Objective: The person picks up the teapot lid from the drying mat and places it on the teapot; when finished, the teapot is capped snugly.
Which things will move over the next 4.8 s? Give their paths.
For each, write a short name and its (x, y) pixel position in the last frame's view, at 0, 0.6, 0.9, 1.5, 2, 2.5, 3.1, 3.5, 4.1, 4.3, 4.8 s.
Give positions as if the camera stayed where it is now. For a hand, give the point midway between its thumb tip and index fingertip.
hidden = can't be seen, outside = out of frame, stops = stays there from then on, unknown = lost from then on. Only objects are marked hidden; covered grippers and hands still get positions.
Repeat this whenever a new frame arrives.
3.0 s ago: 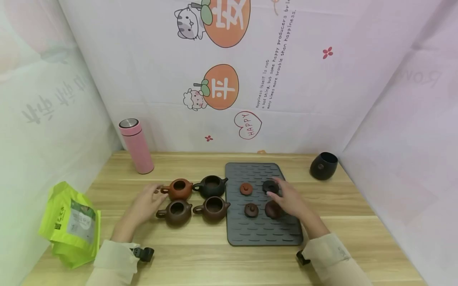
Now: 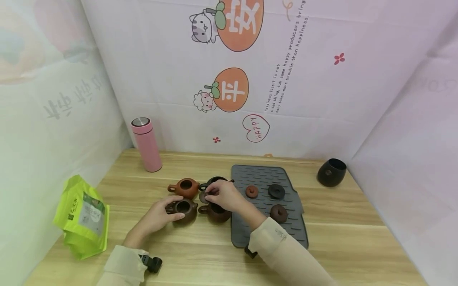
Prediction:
small dark brown teapot lid: (205, 197) (187, 203) (182, 206) stops
left hand: (189, 206) (188, 205) (188, 205) (187, 205) (188, 205) (197, 199) (217, 201) (222, 204) stops
right hand: (209, 197) (191, 202) (187, 204) (185, 206) (191, 202) (221, 194) (256, 198) (275, 202) (283, 211) stops

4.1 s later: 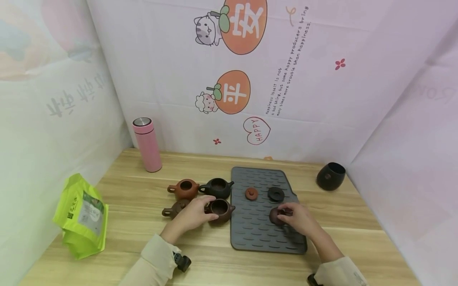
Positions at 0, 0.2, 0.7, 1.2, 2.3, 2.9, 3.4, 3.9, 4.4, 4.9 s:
large brown teapot lid: (278, 215) (278, 215) (278, 215) (274, 212) (252, 200) (234, 202) (222, 205) stops
right hand: (283, 214) (283, 214) (284, 216) (280, 211) (257, 200) (240, 200) (227, 203) (223, 204) (223, 205) (239, 195)

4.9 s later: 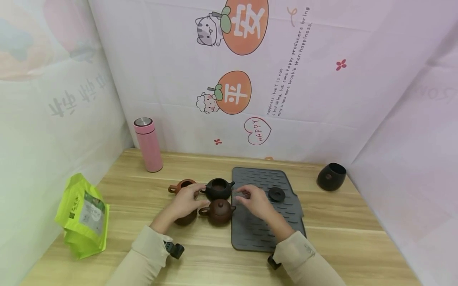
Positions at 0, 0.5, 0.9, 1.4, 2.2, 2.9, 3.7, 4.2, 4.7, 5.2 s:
red clay teapot lid: (252, 193) (251, 194) (251, 194) (251, 193) (237, 183) (206, 178) (187, 184) stops
left hand: (212, 193) (193, 182) (190, 183) (190, 185) (191, 187) (191, 187) (190, 186) (190, 187) (190, 187) (197, 180)
right hand: (240, 195) (254, 190) (254, 194) (255, 193) (241, 182) (210, 177) (191, 182) (188, 184) (189, 184) (213, 178)

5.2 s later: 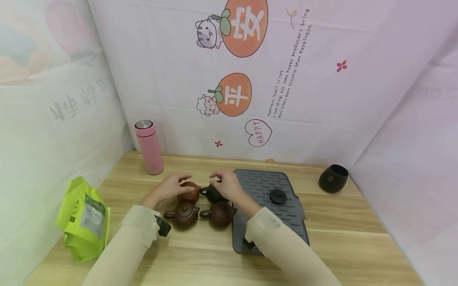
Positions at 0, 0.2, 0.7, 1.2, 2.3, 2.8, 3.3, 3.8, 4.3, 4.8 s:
black teapot lid: (278, 197) (278, 197) (277, 197) (277, 196) (276, 195) (264, 186) (248, 182) (235, 182) (226, 183) (222, 184)
left hand: (198, 182) (207, 180) (224, 184) (223, 187) stops
right hand: (214, 180) (228, 182) (263, 187) (284, 192) (282, 193) (270, 184) (254, 181) (240, 180) (232, 180) (227, 182)

